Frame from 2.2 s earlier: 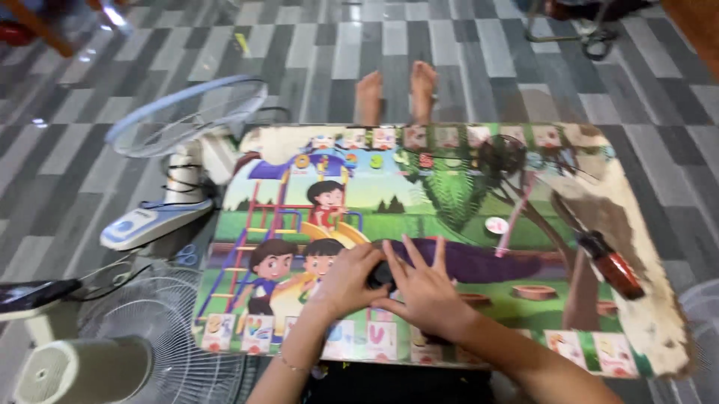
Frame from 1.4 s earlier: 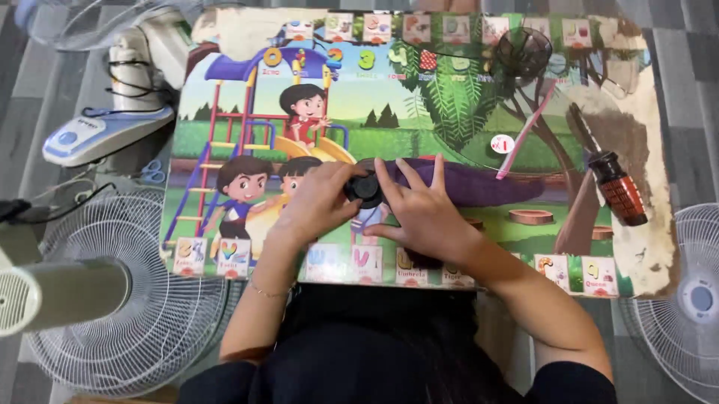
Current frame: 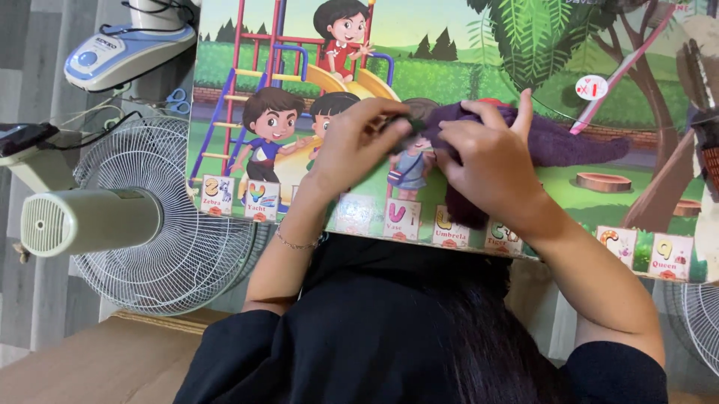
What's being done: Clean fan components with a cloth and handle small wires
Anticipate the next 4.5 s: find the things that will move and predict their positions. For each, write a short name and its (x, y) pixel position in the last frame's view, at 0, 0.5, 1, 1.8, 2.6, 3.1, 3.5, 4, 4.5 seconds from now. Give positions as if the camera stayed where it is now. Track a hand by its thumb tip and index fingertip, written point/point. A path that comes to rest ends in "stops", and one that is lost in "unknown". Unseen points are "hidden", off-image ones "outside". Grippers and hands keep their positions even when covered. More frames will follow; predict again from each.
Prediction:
black round fan blade cap: (407, 123) (419, 159) (411, 145) (404, 134) (396, 129) (387, 120) (386, 120) (392, 124) (390, 125)
purple cloth: (517, 140) (513, 140) (490, 135) (496, 131) stops
left hand: (403, 132)/(406, 113) (408, 126)/(426, 126) (396, 130)/(397, 114) (389, 102)/(404, 118) (380, 98)/(394, 121) (362, 92)/(383, 111) (360, 95)/(384, 105) (365, 98)/(384, 109) (367, 96)/(382, 112)
right hand: (437, 151)/(441, 142) (420, 134)/(425, 130) (427, 137)/(410, 126) (433, 135)/(411, 116) (430, 147)/(413, 131) (426, 147)/(407, 132) (419, 149)/(402, 141) (412, 153)/(397, 135) (400, 170)/(399, 137)

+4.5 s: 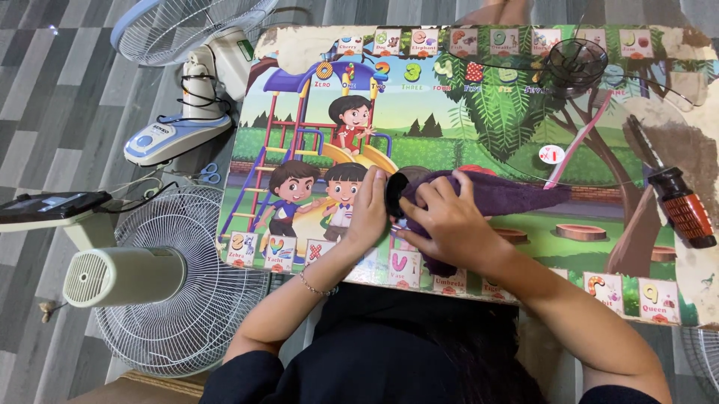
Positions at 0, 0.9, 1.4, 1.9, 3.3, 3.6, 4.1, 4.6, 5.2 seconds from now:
black round fan blade cap: (395, 194) (403, 202) (408, 209) (410, 209) (405, 206) (404, 207) (394, 201) (399, 203) (403, 206)
left hand: (376, 172)/(389, 184) (392, 176)/(404, 193) (398, 184)/(407, 200) (401, 184)/(408, 196) (406, 187)/(411, 195) (402, 183)/(408, 194) (386, 176)/(394, 187) (391, 182)/(398, 188) (398, 184)/(401, 193)
right hand: (404, 229)/(403, 202) (410, 216)/(412, 199) (411, 226)/(416, 204) (414, 216)/(417, 205) (404, 226)/(408, 207) (409, 227)/(410, 207) (399, 248)/(396, 212) (402, 248)/(402, 216) (408, 242)/(411, 217)

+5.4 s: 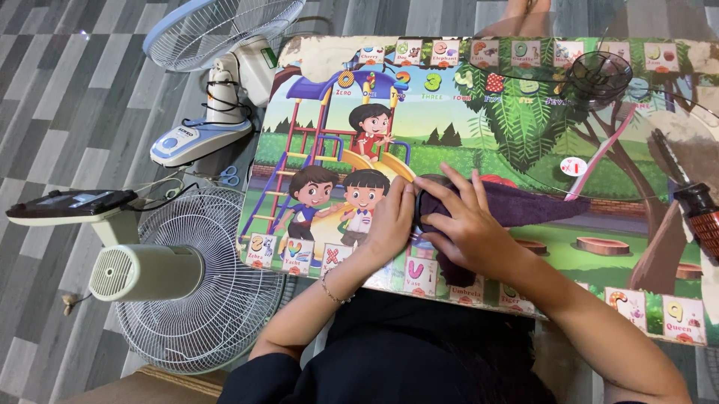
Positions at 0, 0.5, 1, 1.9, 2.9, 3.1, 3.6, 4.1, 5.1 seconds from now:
purple cloth: (494, 206) (499, 208) (498, 209) (505, 208) (508, 210) (511, 210) (510, 212) (502, 210) (504, 209)
left hand: (412, 188)/(414, 197) (406, 182)/(413, 193) (409, 186)/(408, 184) (390, 181)/(403, 184) (402, 184)/(405, 183) (407, 186)/(406, 184) (406, 186)/(407, 185) (404, 184)/(405, 185) (412, 191)/(415, 194)
right hand: (425, 235)/(427, 220) (426, 225)/(427, 216) (426, 221)/(427, 211) (424, 227)/(429, 216) (424, 229)/(431, 214) (423, 225)/(432, 210) (420, 234)/(431, 202) (417, 242)/(428, 211) (411, 244)/(430, 204)

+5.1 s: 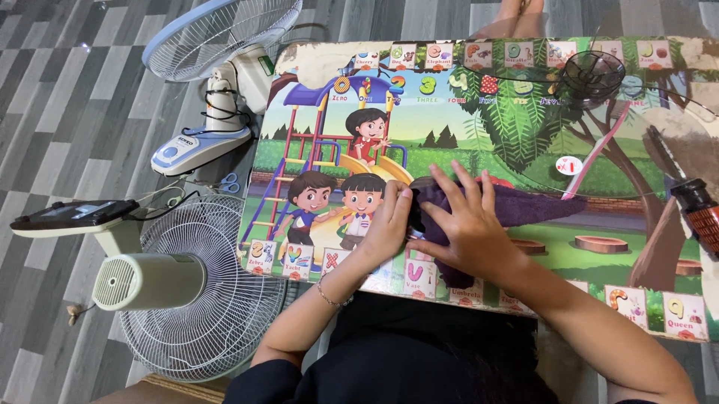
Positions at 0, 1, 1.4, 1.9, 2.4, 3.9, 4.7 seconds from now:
black round fan blade cap: (412, 206) (412, 202) (393, 179) (411, 160) (338, 106) (320, 90) (320, 90)
purple cloth: (499, 206) (498, 206) (460, 206) stops
translucent fan blade with black hub: (592, 76) (592, 76) (592, 76) (592, 76) (592, 76) (474, 73) (424, 93)
left hand: (408, 191)/(411, 194) (400, 186)/(403, 188) (376, 175)/(381, 169) (425, 181)/(409, 146) (342, 121)/(337, 89) (282, 91)/(315, 81) (309, 122)/(312, 100)
right hand: (408, 244)/(425, 203) (410, 240)/(428, 210) (421, 219)/(445, 191) (443, 217)/(462, 180) (556, 200)/(552, 151) (571, 181)/(556, 184) (556, 162)/(588, 133)

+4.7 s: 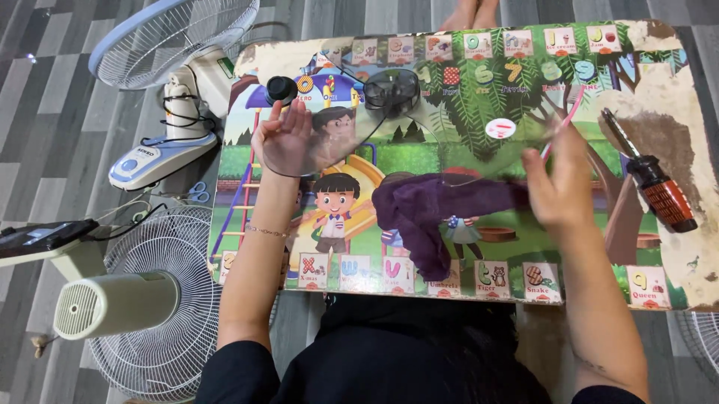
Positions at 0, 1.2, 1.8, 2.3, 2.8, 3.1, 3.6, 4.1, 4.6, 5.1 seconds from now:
purple cloth: (433, 208) (454, 218) (512, 157) (502, 163) (507, 173) (502, 175) (505, 176) (519, 180) (523, 182) (530, 187)
translucent fan blade with black hub: (391, 92) (391, 104) (435, 116) stops
left hand: (276, 126)/(276, 103) (282, 129)/(268, 106) (342, 135)/(337, 102) (423, 184)/(428, 152) (454, 225)/(460, 189) (453, 223)/(459, 191) (451, 222)/(456, 193) (531, 178)/(533, 143) (526, 161)/(520, 151) (550, 164)/(547, 152)
right hand: (523, 155)/(551, 124) (497, 233)/(478, 214) (510, 178)/(518, 141) (539, 154)/(533, 137) (579, 145)/(567, 128) (597, 140)/(577, 129) (622, 141)/(595, 125) (585, 155)/(555, 140) (623, 135)/(576, 130) (644, 132)/(587, 134)

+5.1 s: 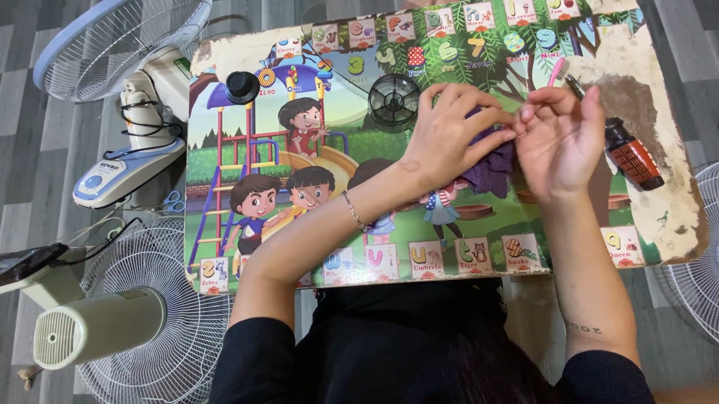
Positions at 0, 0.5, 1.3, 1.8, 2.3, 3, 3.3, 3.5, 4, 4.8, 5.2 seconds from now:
purple cloth: (488, 159) (465, 146) stops
left hand: (509, 134)/(505, 122) (494, 119)/(498, 111) (482, 117)/(481, 117) (419, 150)/(418, 156) (435, 228)/(430, 199) (402, 214)/(397, 216) (382, 233)/(381, 232) (371, 210)/(380, 210) (384, 217)/(381, 214) (384, 212)/(378, 203) (382, 201)/(390, 194)
right hand: (596, 91)/(542, 99) (602, 94)/(546, 99) (572, 114)/(530, 107) (477, 258)/(486, 229) (447, 262)/(447, 244) (434, 235)/(424, 229) (433, 246)/(422, 235) (431, 251)/(423, 235) (426, 239)/(415, 231) (426, 234)/(416, 228) (427, 240)/(420, 230)

